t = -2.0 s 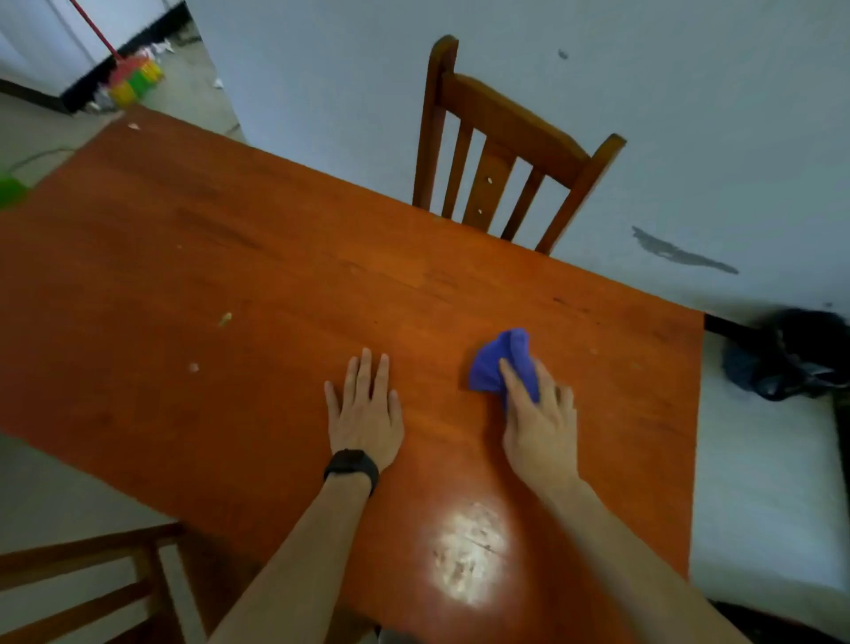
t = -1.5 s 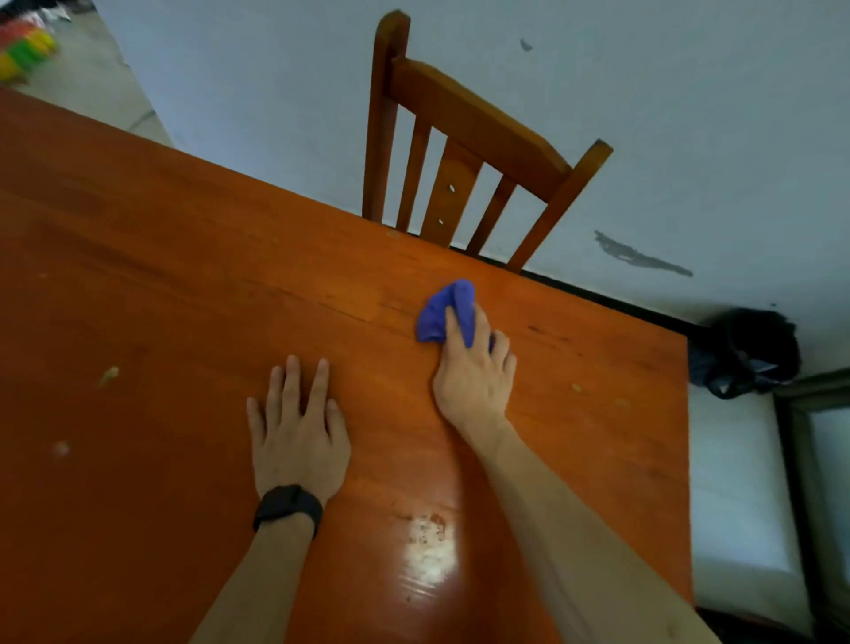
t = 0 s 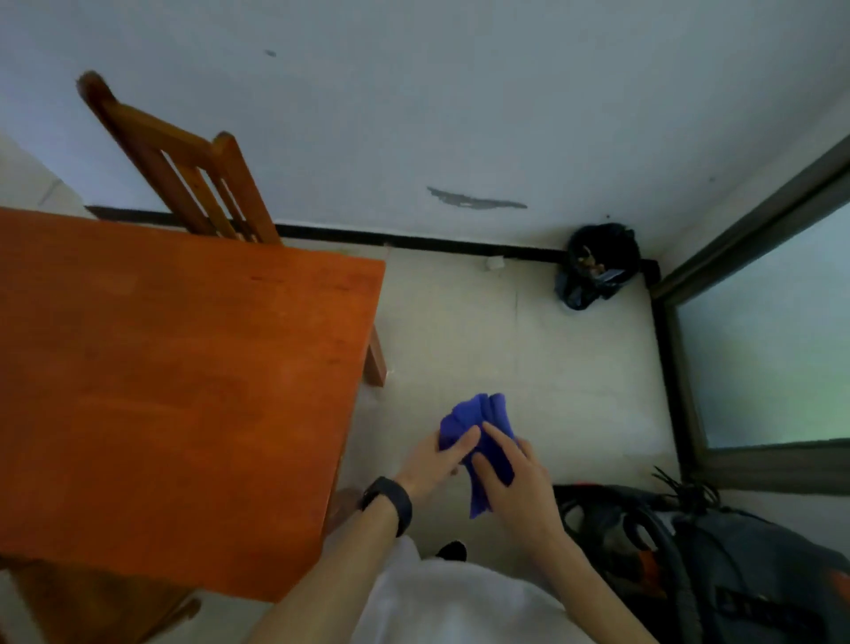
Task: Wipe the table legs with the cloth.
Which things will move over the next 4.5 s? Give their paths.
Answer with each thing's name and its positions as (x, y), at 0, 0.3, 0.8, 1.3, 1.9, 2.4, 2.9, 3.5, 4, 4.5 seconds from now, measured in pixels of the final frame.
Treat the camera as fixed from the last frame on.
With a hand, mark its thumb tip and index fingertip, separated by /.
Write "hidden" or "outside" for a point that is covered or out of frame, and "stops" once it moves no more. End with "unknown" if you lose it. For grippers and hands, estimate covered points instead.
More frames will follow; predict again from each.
blue-purple cloth: (479, 440) (487, 370) (466, 280) (475, 269) (574, 260) (523, 295) (466, 348) (435, 369) (406, 364) (411, 361)
left hand: (482, 432)/(477, 442) (475, 353)/(465, 356) (465, 253)/(462, 258) (446, 314)/(446, 316) (557, 274)/(534, 264) (506, 285)/(493, 283) (469, 352)/(451, 353) (418, 374)/(412, 374) (404, 366)/(385, 372) (399, 370)/(397, 361)
right hand: (479, 455)/(483, 424) (513, 361)/(520, 343) (487, 264)/(489, 263) (512, 235)/(512, 238) (551, 238)/(554, 254) (533, 288)/(517, 280) (468, 345)/(465, 344) (429, 362)/(425, 361) (397, 359)/(387, 357) (403, 342)/(398, 347)

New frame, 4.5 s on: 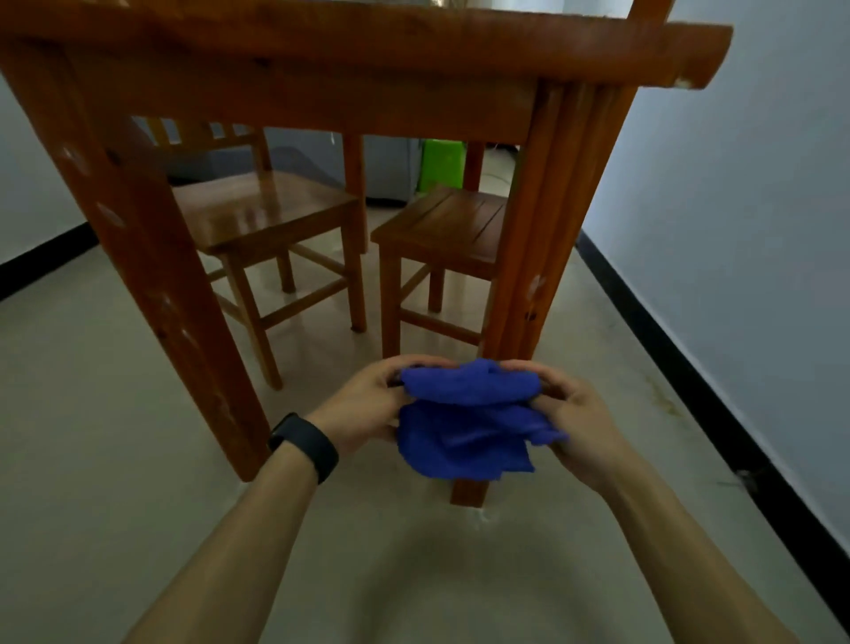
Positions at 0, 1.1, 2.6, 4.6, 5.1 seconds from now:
blue-purple cloth: (470, 418) (526, 340) (528, 398) (481, 453) (519, 408)
left hand: (436, 376)/(455, 356) (494, 305)/(514, 290) (595, 205)/(537, 161) (520, 365)/(497, 334) (516, 382)/(515, 363)
right hand: (517, 397)/(496, 369) (526, 376)/(505, 330) (539, 380)/(526, 376) (489, 453)/(496, 448) (525, 396)/(520, 364)

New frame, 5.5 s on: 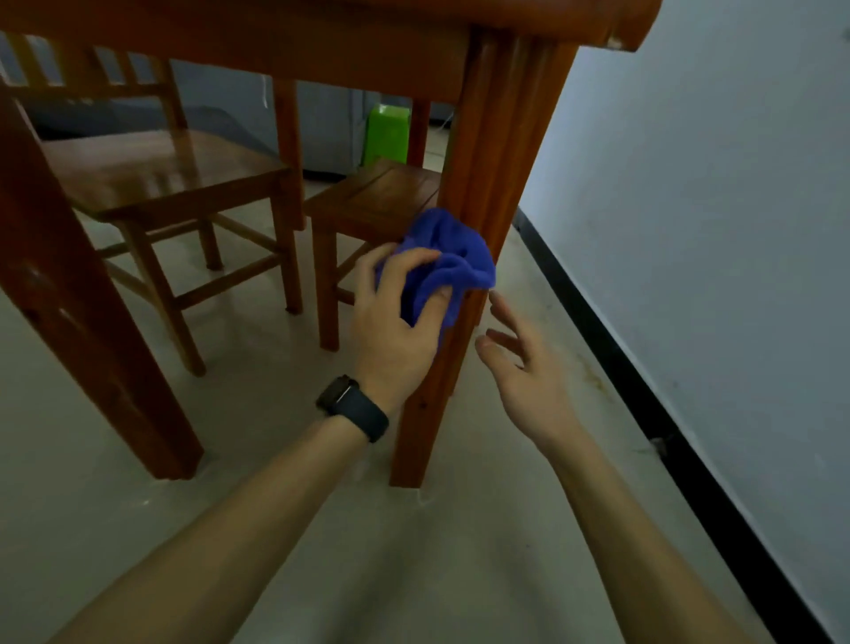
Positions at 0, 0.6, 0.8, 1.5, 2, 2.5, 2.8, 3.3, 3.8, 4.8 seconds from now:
blue-purple cloth: (445, 264) (425, 342) (421, 397) (414, 212) (383, 188) (413, 255) (376, 357) (375, 452) (378, 495) (379, 551)
left hand: (448, 285)/(432, 246) (421, 369)/(414, 316) (417, 427)/(425, 371) (421, 217)/(434, 205) (380, 185)/(378, 176) (422, 251)/(415, 234) (366, 337)/(373, 336) (375, 439)/(379, 442) (373, 475)/(371, 483) (369, 549)/(395, 543)
right hand: (477, 331)/(490, 285) (456, 359)/(456, 335) (453, 352)/(452, 331) (471, 244)/(473, 232) (457, 240)/(479, 226) (475, 230)/(472, 219) (431, 304)/(452, 271) (425, 349)/(458, 318) (429, 354)/(462, 328) (384, 521)/(401, 497)

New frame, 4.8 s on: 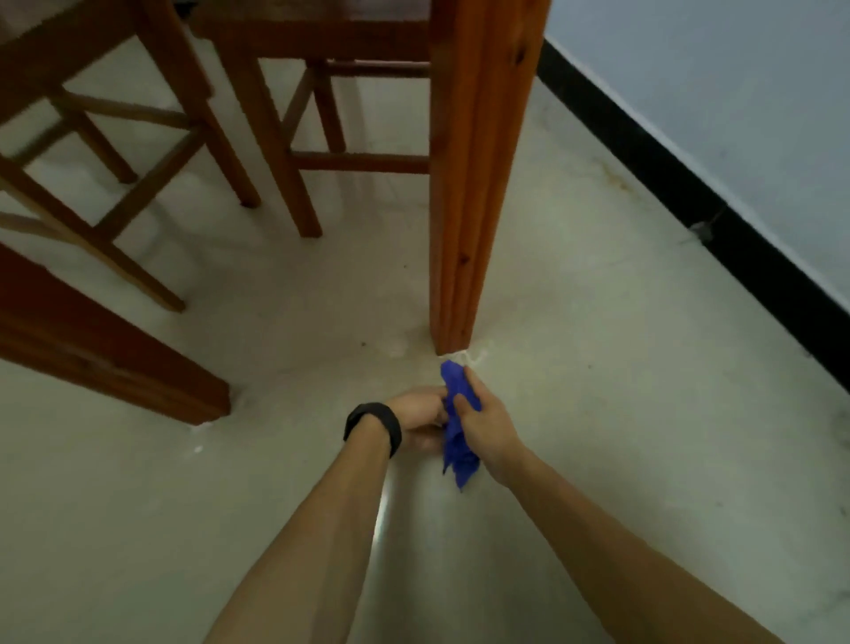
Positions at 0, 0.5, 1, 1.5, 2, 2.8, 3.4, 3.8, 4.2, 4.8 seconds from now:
blue-purple cloth: (458, 422) (468, 359) (443, 366) (504, 313) (488, 340) (513, 209) (557, 59) (535, 135) (502, 300) (326, 422)
left hand: (448, 424)/(472, 410) (466, 219)/(424, 165) (497, 140)/(428, 103) (525, 131)/(433, 106) (513, 132)/(418, 118) (520, 128)/(496, 110) (501, 112)/outside (484, 114)/outside (488, 244)/(444, 226) (315, 396)/(296, 370)
right hand: (454, 394)/(461, 366) (478, 348)/(471, 347) (462, 356)/(458, 354) (522, 294)/(530, 280) (501, 319)/(491, 291) (519, 195)/(516, 161) (549, 59)/outside (551, 78)/(550, 18) (497, 259)/(496, 236) (330, 408)/(305, 362)

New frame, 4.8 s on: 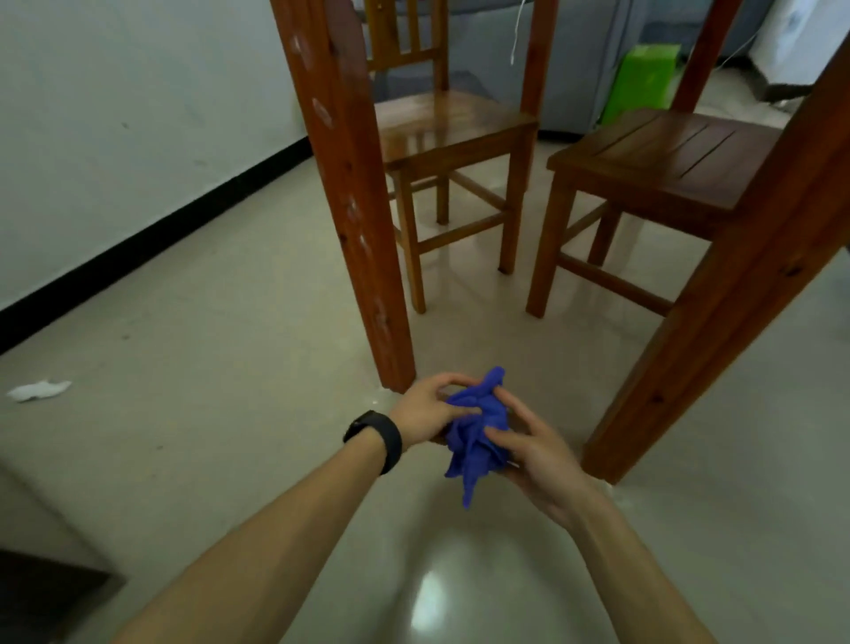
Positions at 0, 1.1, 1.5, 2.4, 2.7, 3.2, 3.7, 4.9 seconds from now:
blue-purple cloth: (477, 432) (536, 371) (516, 350) (383, 313) (379, 248) (280, 110) (296, 46) (321, 145)
left hand: (481, 410)/(479, 387) (527, 329)/(518, 322) (497, 321)/(494, 297) (368, 288)/(367, 280) (382, 224)/(382, 199) (262, 116)/(259, 64) (323, 87)/(313, 43) (347, 154)/(325, 118)
right hand: (487, 423)/(489, 385) (553, 316)/(568, 321) (527, 331)/(550, 300) (400, 287)/(400, 282) (375, 243)/(383, 194) (362, 172)/(391, 127) (368, 88)/(347, 87) (380, 128)/(363, 126)

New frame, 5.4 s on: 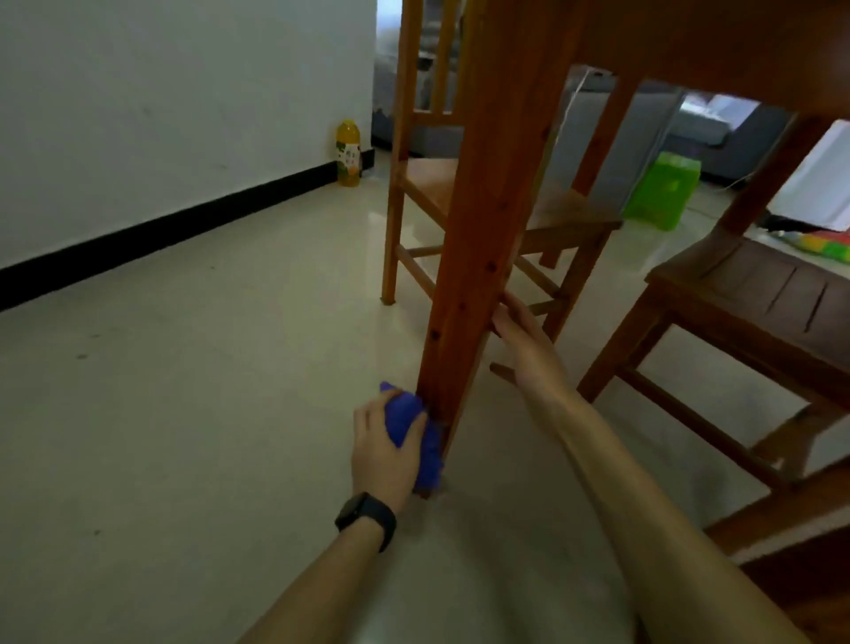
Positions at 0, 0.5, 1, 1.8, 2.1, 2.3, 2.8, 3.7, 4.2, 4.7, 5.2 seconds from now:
blue-purple cloth: (413, 432) (438, 498) (443, 471) (516, 395) (523, 257) (482, 381) (575, 254) (542, 244) (518, 304) (481, 469) (461, 468)
left hand: (422, 413)/(399, 390) (440, 465)/(420, 444) (449, 460)/(419, 442) (444, 358)/(424, 337) (462, 267)/(448, 241) (465, 270)/(445, 244) (463, 235)/(455, 208) (456, 215)/(463, 200) (486, 271)/(448, 221) (483, 345)/(466, 283) (470, 348)/(459, 290)
right hand: (498, 300)/(494, 285) (492, 316)/(482, 310) (492, 321)/(480, 309) (507, 386)/(513, 373) (494, 278)/(547, 216) (466, 410)/(491, 340) (569, 261)/(593, 209) (525, 237)/(534, 211) (493, 332)/(529, 282) (470, 482)/(496, 445) (458, 481)/(469, 451)

